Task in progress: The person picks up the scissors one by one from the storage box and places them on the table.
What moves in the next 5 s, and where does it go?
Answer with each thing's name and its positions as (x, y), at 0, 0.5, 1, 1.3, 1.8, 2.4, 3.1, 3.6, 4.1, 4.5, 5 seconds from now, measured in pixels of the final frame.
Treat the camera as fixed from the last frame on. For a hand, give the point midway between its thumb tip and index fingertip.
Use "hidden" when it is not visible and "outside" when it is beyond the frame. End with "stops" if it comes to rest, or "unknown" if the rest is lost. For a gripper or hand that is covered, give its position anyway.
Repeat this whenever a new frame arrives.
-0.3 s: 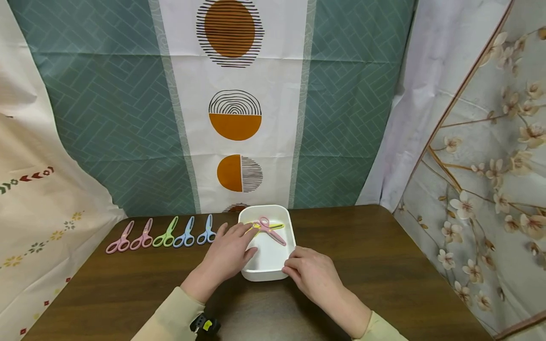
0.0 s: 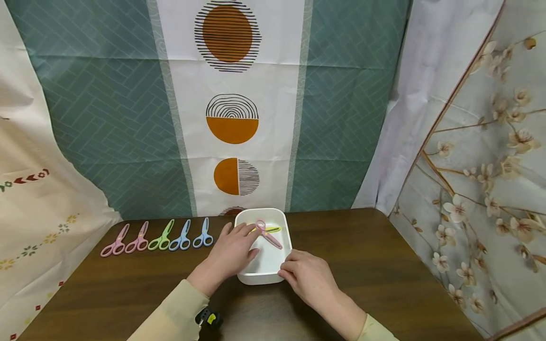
pink scissors: (266, 235) (266, 235) (268, 237) (268, 237) (266, 241) (266, 241) (262, 234) (247, 238) (231, 250) (215, 254) (204, 257)
left hand: (256, 242) (260, 237) (261, 239) (261, 240) (259, 240) (258, 239) (252, 234) (237, 242) (221, 251) (206, 255) (196, 258)

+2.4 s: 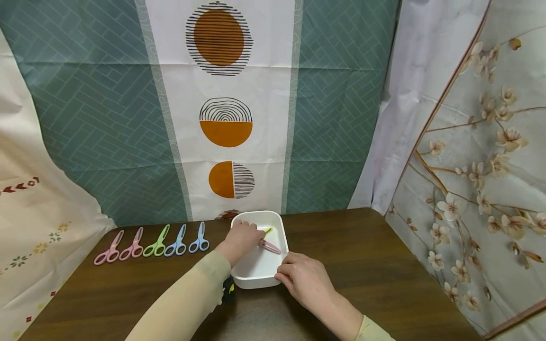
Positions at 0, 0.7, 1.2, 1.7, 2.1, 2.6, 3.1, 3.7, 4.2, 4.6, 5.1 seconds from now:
pink scissors: (262, 243) (258, 237) (243, 242) (226, 254) (211, 258) (199, 262) (195, 272) (196, 277) (199, 276) stops
left hand: (254, 242) (248, 237) (232, 246) (216, 255) (202, 260) (191, 263) (186, 274) (187, 278) (190, 284) (192, 290) (194, 293)

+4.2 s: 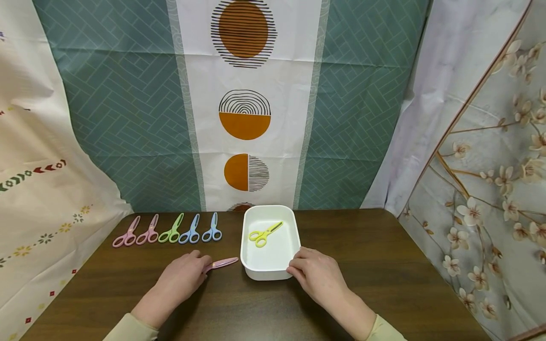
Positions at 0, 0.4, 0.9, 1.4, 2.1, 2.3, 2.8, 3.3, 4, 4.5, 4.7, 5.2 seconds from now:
pink scissors: (213, 265) (215, 265) (216, 266) (216, 267) (217, 262) (217, 262) (215, 265) (208, 268) (174, 273) (149, 274) (143, 274) (118, 274)
left hand: (204, 273) (206, 278) (208, 282) (206, 284) (218, 280) (218, 283) (217, 291) (209, 294) (180, 297) (157, 293) (150, 292) (125, 291)

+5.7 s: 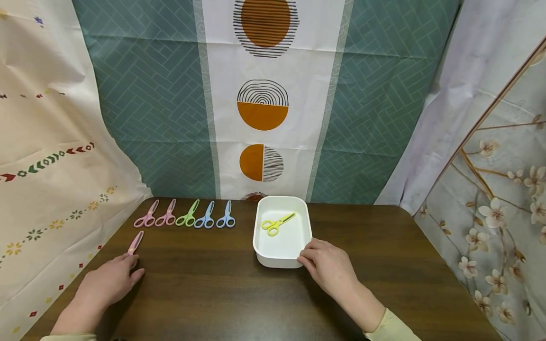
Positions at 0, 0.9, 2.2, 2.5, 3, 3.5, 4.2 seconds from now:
left hand: (137, 266) (132, 265) (132, 262) (132, 262) (132, 262) (135, 253) (191, 245)

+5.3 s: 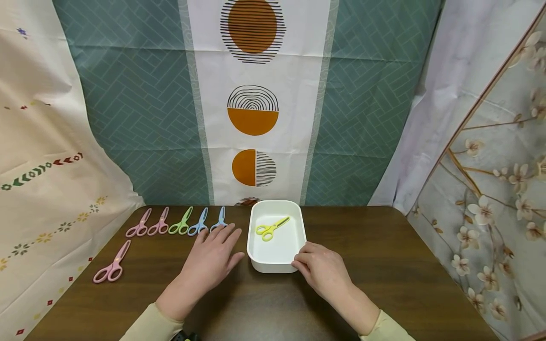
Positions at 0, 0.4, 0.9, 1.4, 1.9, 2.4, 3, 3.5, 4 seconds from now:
left hand: (238, 243) (251, 243) (264, 242) (270, 237) stops

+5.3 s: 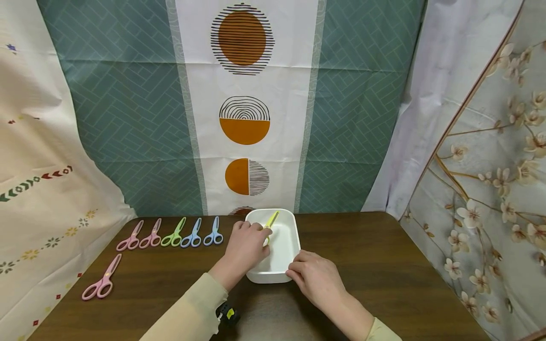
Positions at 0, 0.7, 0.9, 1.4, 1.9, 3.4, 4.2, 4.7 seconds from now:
yellow scissors: (268, 226) (248, 234) (243, 235) (226, 246) (212, 262) (210, 272) (209, 273) (202, 273)
left hand: (265, 240) (246, 248) (241, 250) (225, 261) (212, 276) (210, 294) (210, 295) (204, 297)

